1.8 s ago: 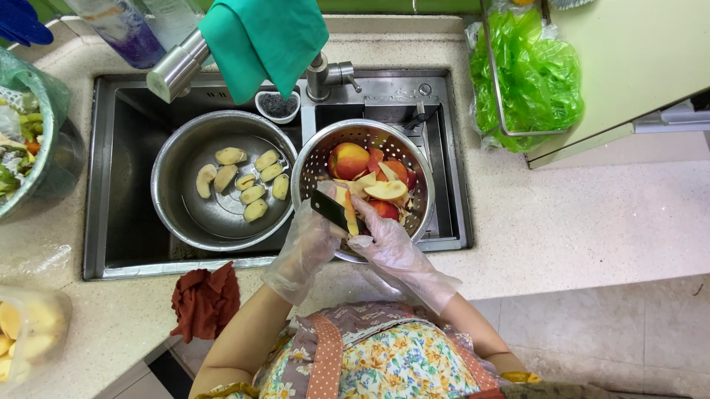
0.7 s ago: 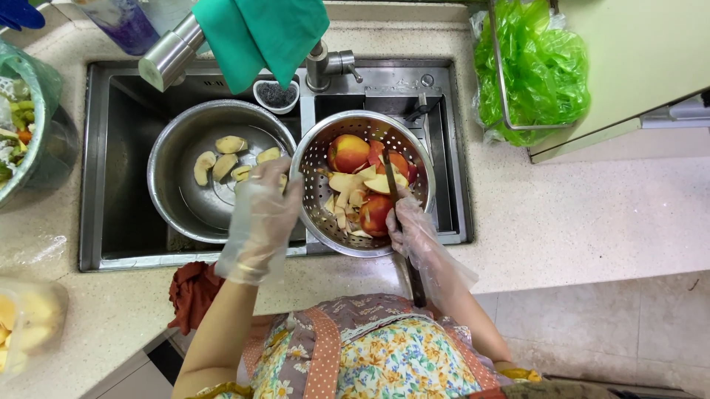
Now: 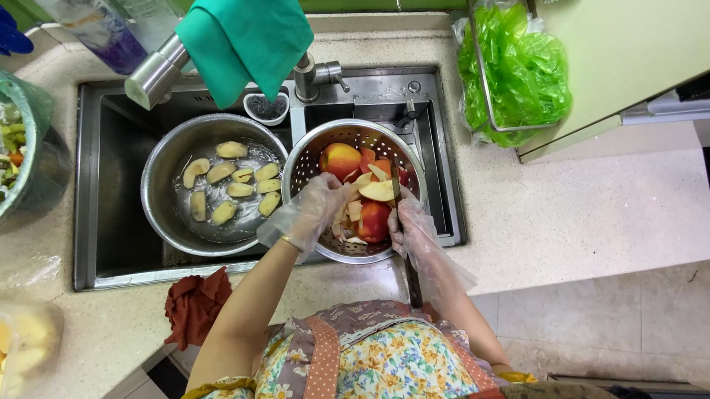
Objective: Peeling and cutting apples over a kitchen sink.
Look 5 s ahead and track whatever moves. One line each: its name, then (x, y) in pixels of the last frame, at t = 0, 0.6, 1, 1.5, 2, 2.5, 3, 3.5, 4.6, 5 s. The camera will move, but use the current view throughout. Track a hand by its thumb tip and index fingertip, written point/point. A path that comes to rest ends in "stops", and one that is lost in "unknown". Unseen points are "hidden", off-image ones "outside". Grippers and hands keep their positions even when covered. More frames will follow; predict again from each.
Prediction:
dark-bladed knife: (403, 227) (382, 226) (343, 217) (373, 231) (362, 215) (348, 204) (366, 218) (324, 228) (329, 208) (327, 202)
apple wedge: (353, 188) (340, 188) (343, 205) (341, 193) (346, 205) (319, 191) (329, 199) (329, 212) (335, 223) (336, 221)
left hand: (359, 184)/(347, 198) (330, 174)/(335, 166) (333, 176)/(356, 186) (344, 198)/(335, 167) (342, 213)/(340, 188) (326, 194)/(316, 181) (334, 202)/(321, 191) (310, 188)/(330, 196) (324, 204)/(340, 213) (322, 198)/(332, 189)
right hand: (401, 197)/(397, 183) (377, 212)/(365, 202) (349, 238)/(350, 208) (363, 222)/(364, 194) (360, 203)/(357, 194) (351, 227)/(364, 187) (360, 211)/(356, 190) (343, 254)/(339, 204) (346, 238)/(344, 202) (344, 234)/(345, 201)

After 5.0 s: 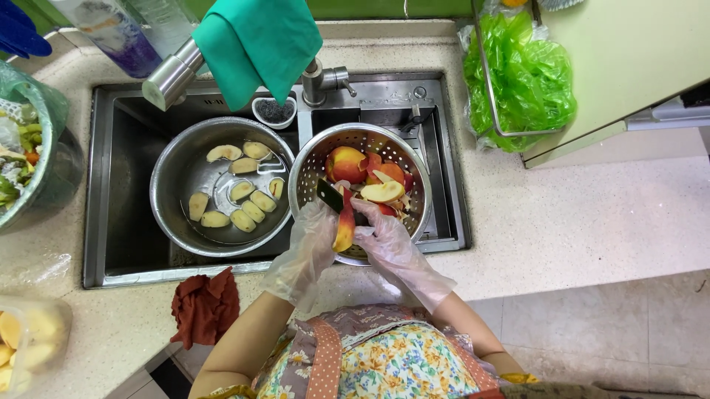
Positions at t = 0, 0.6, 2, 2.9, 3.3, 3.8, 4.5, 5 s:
dark-bladed knife: (335, 201) (360, 200) (337, 200) (395, 233) (430, 223) (410, 229) (356, 215) (376, 221)
apple wedge: (343, 219) (348, 211) (344, 192) (251, 184) (242, 224) stops
apple wedge: (382, 192) (382, 192) (382, 192) (382, 192) (398, 190) (370, 197) (347, 203) (356, 197)
left hand: (329, 196)/(339, 187) (342, 197)/(359, 197) (326, 173)/(342, 175) (267, 181)/(271, 179) (406, 203)/(399, 178) (365, 189)/(375, 175) (348, 195)/(351, 189) (358, 204)/(347, 179)
right hand: (351, 233)/(352, 200) (366, 215)/(357, 198) (354, 232)/(356, 195) (395, 217)/(391, 237) (436, 194)/(419, 189) (419, 212)/(403, 235) (370, 233)/(368, 200) (386, 199)/(366, 188)

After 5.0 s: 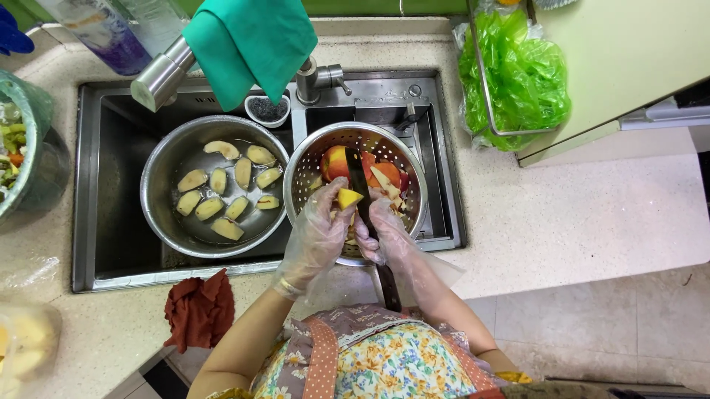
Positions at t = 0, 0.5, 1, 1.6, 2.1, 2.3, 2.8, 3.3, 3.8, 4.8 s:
dark-bladed knife: (369, 222) (344, 215) (354, 208) (333, 227) (333, 210) (336, 207) (338, 205) (361, 202) (348, 209) (365, 218)
apple wedge: (348, 198) (347, 198) (344, 208) (338, 208) (338, 215) (339, 217) (342, 213) (341, 218) (323, 200) (339, 216)
left hand: (351, 204)/(340, 179) (339, 198)/(344, 193) (338, 191)/(352, 201) (323, 178)/(345, 180) (326, 185)/(340, 186) (330, 185)/(345, 187) (320, 200)/(333, 186) (336, 200)/(349, 202) (317, 179)/(329, 178) (354, 215)/(352, 195)
right hand: (379, 199)/(359, 189) (355, 238)/(362, 188) (367, 234)/(356, 207) (353, 254)/(350, 206) (345, 240)/(342, 205) (353, 237)/(344, 198) (353, 235)/(356, 195) (362, 227)/(356, 207) (356, 229)/(358, 232) (353, 217)/(358, 229)

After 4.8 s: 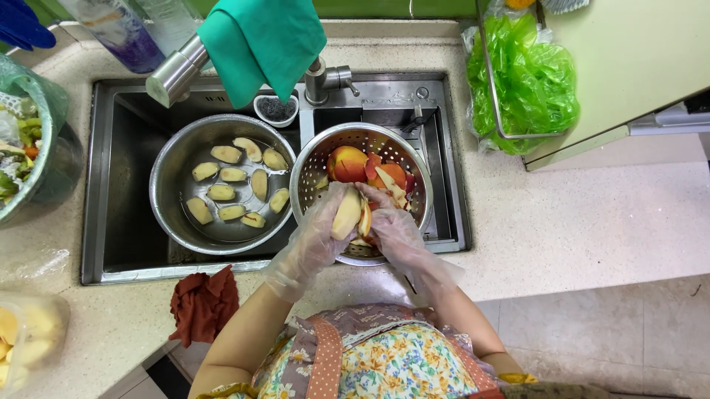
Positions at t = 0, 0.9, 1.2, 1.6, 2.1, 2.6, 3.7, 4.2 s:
dark-bladed knife: (371, 216) (357, 183) (402, 230) (423, 225) (410, 233) (381, 229) (382, 246) (392, 233)
apple wedge: (346, 213) (336, 205) (262, 181) (271, 201) stops
red apple piece: (383, 211) (383, 211) (383, 211) (390, 215) (373, 193) (365, 189) (369, 197) (357, 210)
left hand: (360, 213)/(359, 193) (324, 178)/(321, 180) (272, 176)/(258, 181) (386, 236)/(383, 190) (370, 197)/(362, 176) (368, 213)/(357, 173) (360, 201)/(346, 180) (345, 200)/(360, 200)
right hand: (359, 215)/(364, 228) (370, 222)/(369, 231) (398, 202)/(390, 207) (421, 193)/(415, 225) (413, 218)/(391, 197) (377, 241)/(389, 202) (369, 221)/(366, 218) (400, 213)/(370, 229)

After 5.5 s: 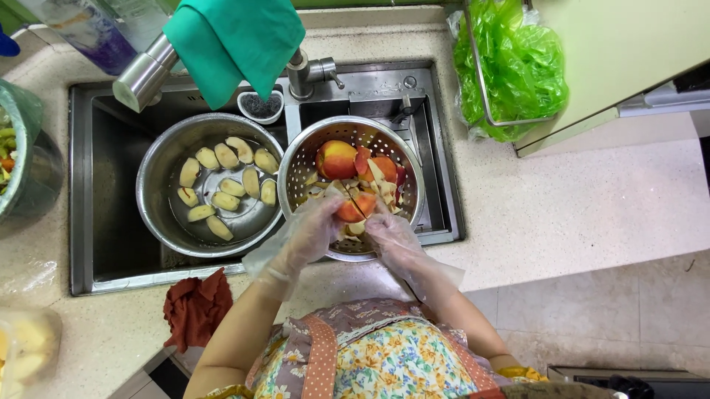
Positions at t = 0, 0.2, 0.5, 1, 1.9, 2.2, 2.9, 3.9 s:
dark-bladed knife: (359, 207) (378, 229) (371, 220) (348, 196) (350, 225) (371, 202) (367, 207) (380, 219)
red apple piece: (354, 206) (349, 205) (345, 191) (357, 206) (345, 207) (349, 209) (358, 199) (342, 203)
left hand: (337, 201)/(342, 218) (340, 208)/(347, 194) (354, 216)/(334, 175) (348, 213)/(355, 204) (353, 245)/(358, 189) (348, 228)/(338, 177) (354, 203)/(356, 183) (333, 209)/(333, 182)
right hand: (362, 222)/(364, 203) (378, 212)/(372, 232) (364, 238)/(375, 251) (360, 229)/(376, 186) (364, 247)/(358, 204) (379, 229)/(381, 196) (372, 232)/(373, 200) (381, 193)/(369, 192)

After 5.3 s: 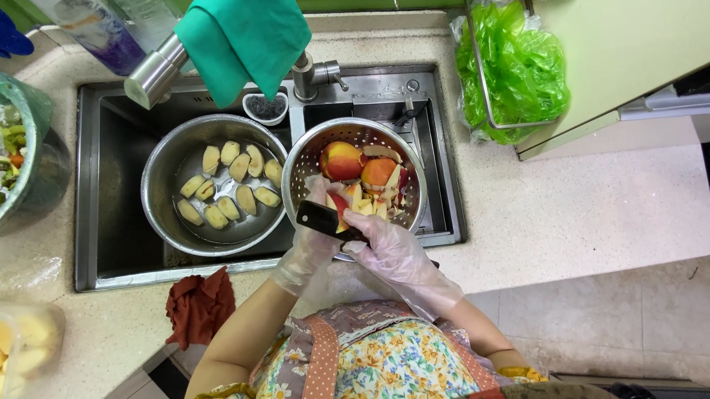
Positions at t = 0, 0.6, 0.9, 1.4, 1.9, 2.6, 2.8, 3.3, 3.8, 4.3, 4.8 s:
dark-bladed knife: (331, 223) (330, 220) (335, 211) (339, 203) (370, 217) (333, 218) (332, 215) (342, 195) (328, 222) (332, 206) (381, 194)
red apple piece: (337, 211) (338, 216) (340, 226) (345, 221) (345, 217) (334, 195) (336, 194) (340, 219) (329, 195) (333, 189) (304, 188)
left hand: (355, 213)/(324, 176) (323, 181)/(335, 188) (349, 205)/(346, 199) (340, 204)/(351, 201) (338, 202)/(351, 208) (316, 186)/(337, 187) (333, 201)/(337, 196) (331, 201)/(338, 193) (310, 184)/(337, 181) (326, 185)/(335, 177) (292, 170)/(306, 165)
right hand: (356, 249)/(348, 216) (347, 247)/(343, 204) (351, 240)/(343, 205) (352, 232)/(354, 199) (370, 223)/(360, 205) (345, 249)/(351, 197) (344, 243)/(349, 203) (354, 227)/(354, 191) (350, 251)/(347, 205) (345, 238)/(349, 206) (386, 195)/(383, 180)

